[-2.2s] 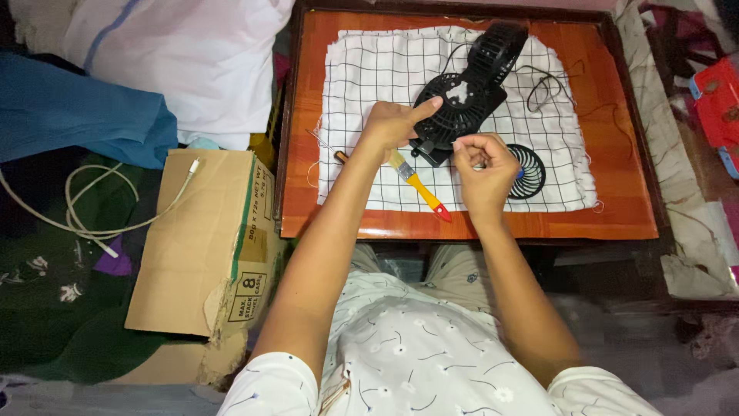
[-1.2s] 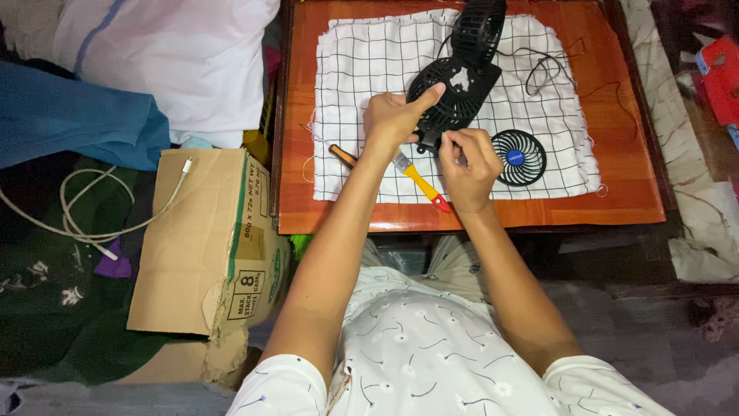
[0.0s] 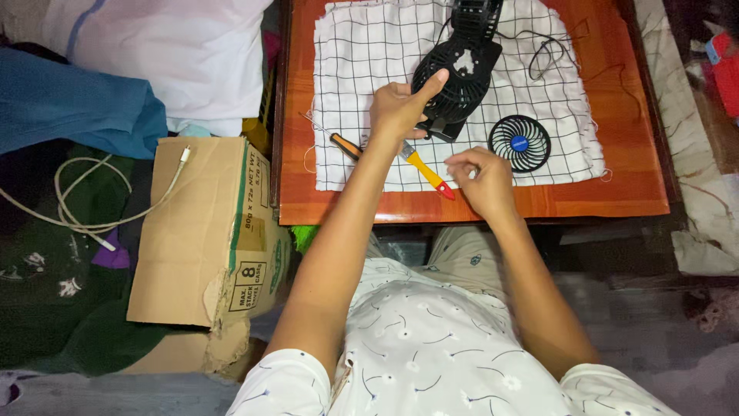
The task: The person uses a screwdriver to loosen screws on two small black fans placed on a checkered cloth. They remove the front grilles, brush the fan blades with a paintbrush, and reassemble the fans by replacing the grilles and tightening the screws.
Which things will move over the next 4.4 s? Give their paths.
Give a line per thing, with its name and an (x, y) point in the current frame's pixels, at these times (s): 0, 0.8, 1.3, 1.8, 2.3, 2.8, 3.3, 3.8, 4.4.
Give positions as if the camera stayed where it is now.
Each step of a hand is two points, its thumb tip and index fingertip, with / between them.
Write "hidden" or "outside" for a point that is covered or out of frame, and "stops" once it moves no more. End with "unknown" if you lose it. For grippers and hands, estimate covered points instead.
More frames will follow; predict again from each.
left hand: (445, 75)/(419, 98) (440, 157)/(443, 156) (439, 163)/(442, 158) (428, 91)/(419, 113) (442, 91)/(427, 130) (446, 91)/(429, 129) (448, 93)/(430, 130) (446, 93)/(431, 130) (369, 103)/(369, 101)
right hand: (451, 168)/(449, 160) (454, 153)/(449, 150) (450, 158)/(448, 157) (456, 120)/(461, 117) (456, 121)/(461, 119) (457, 125)/(460, 122) (458, 123)/(460, 130) (461, 134)/(462, 117) (388, 166)/(385, 146)

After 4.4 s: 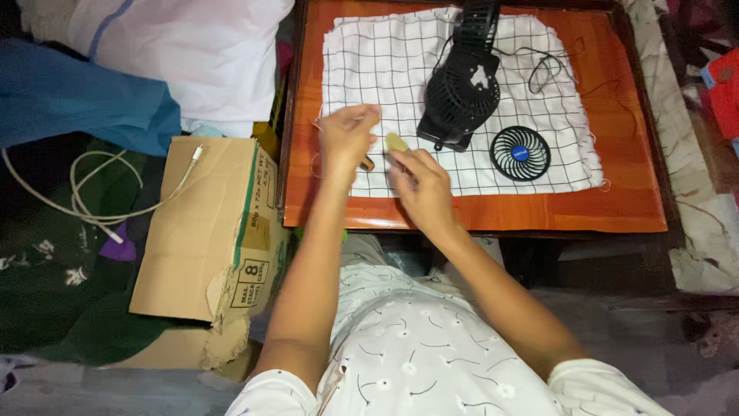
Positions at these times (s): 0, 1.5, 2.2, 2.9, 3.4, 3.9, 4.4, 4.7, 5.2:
orange and black screwdriver: (366, 163) (562, 109) (538, 106) (531, 108) (499, 139) (417, 154) (374, 170) (381, 168) (381, 168)
left hand: (377, 112)/(377, 109) (453, 102)/(436, 114) (460, 106)/(447, 120) (460, 104)/(447, 118) (402, 118)/(394, 110) (359, 155)/(356, 152) (344, 142)/(348, 143) (391, 151)/(394, 153) (431, 167)/(431, 173)
right hand: (394, 173)/(392, 154) (564, 108)/(601, 88) (536, 105)/(565, 84) (529, 106)/(557, 86) (513, 146)/(552, 143) (425, 160)/(453, 149) (378, 181)/(397, 176) (398, 177)/(398, 169) (441, 170)/(443, 164)

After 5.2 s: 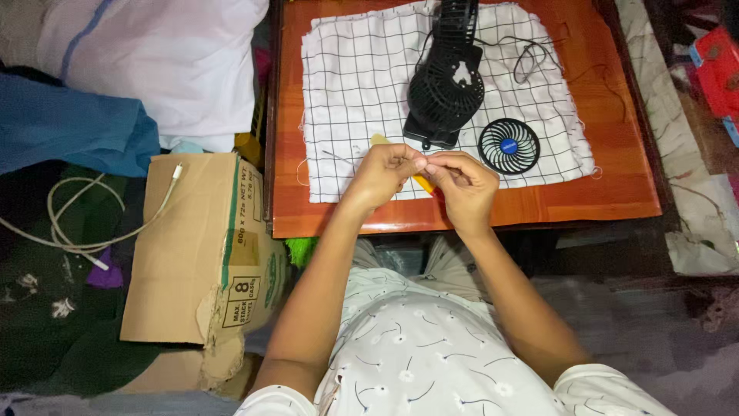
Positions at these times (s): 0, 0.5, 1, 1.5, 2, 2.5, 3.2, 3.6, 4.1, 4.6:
orange and black screwdriver: (344, 162) (344, 162) (344, 162) (344, 162) (344, 162) (344, 162) (344, 162) (344, 162) (367, 176) (442, 148)
left hand: (421, 163)/(421, 169) (423, 97)/(405, 109) (430, 90)/(425, 122) (430, 92)/(425, 127) (429, 91)/(426, 124) (430, 92)/(430, 124) (424, 89)/(425, 123) (423, 93)/(424, 119) (362, 106)/(360, 101) (409, 163)/(412, 153)
right hand: (430, 166)/(432, 160) (467, 133)/(471, 128) (453, 130)/(456, 125) (450, 134)/(451, 131) (452, 133)/(453, 125) (451, 133)/(454, 127) (448, 135)/(449, 123) (456, 135)/(461, 119) (374, 189)/(371, 168) (445, 152)/(459, 127)

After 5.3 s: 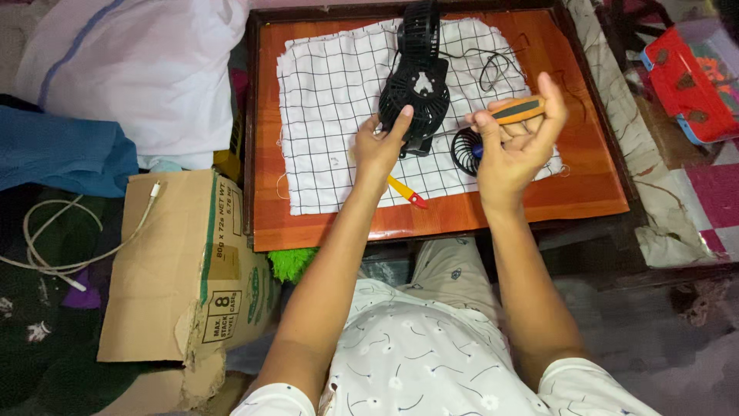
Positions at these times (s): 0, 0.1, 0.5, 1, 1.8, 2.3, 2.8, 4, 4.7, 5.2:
orange and black screwdriver: (501, 114) (494, 116) (487, 118) (486, 117) (469, 111) (475, 107) (472, 112) (472, 111) (463, 145) (477, 117)
left hand: (409, 110)/(399, 114) (409, 113)/(402, 119) (411, 113)/(403, 119) (412, 114)/(403, 122) (413, 117)/(404, 123) (413, 118)/(405, 122) (413, 119)/(404, 126) (415, 131)/(408, 125) (413, 136)/(408, 128) (413, 138)/(408, 131)
right hand: (480, 114)/(539, 84) (473, 113)/(531, 84) (468, 116)/(519, 89) (468, 115)/(519, 90) (452, 114)/(480, 82) (459, 114)/(482, 86) (477, 122)/(485, 93) (476, 124)/(483, 99) (459, 128)/(470, 116) (486, 112)/(487, 101)

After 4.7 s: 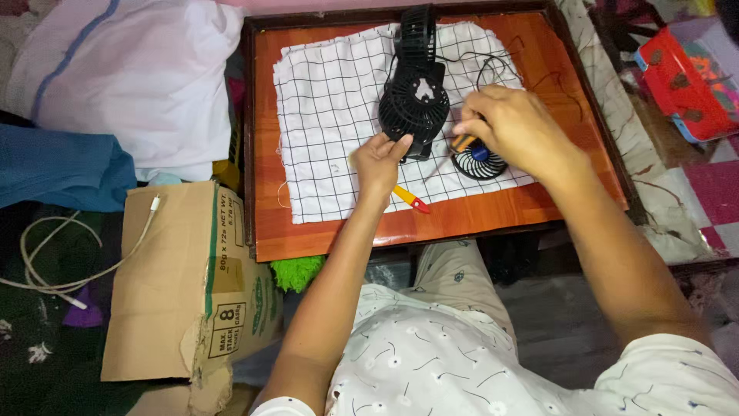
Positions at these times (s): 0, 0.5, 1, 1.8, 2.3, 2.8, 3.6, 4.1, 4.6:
orange and black screwdriver: (460, 146) (472, 117) (469, 117) (468, 116) (467, 119) (465, 113) (463, 118) (463, 117) (460, 111)
left hand: (410, 138)/(404, 130) (410, 140)/(404, 133) (410, 139)/(405, 132) (412, 140)/(406, 134) (412, 142)/(404, 138) (410, 144)/(405, 141) (404, 119)/(407, 137) stops
right hand: (456, 128)/(466, 117) (482, 112)/(482, 101) (480, 112)/(479, 102) (464, 122)/(474, 106) (461, 123)/(477, 101) (469, 126)/(469, 95) (461, 131)/(466, 102) (455, 117)/(480, 98) (451, 122)/(461, 91)

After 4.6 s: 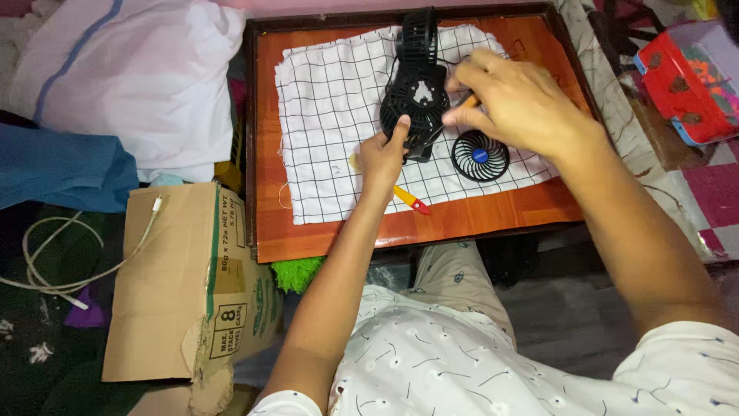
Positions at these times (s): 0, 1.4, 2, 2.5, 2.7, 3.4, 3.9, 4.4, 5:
orange and black screwdriver: (462, 109) (461, 103) (458, 115) (458, 111) (459, 105) (456, 117) (453, 117) stops
right hand: (453, 120)/(464, 88) (446, 115)/(462, 89) (455, 130)/(453, 98) (461, 125)/(460, 95) (447, 115)/(460, 89) (445, 110)/(471, 99) (441, 113)/(465, 98) (442, 125)/(462, 98) (434, 114)/(460, 94)

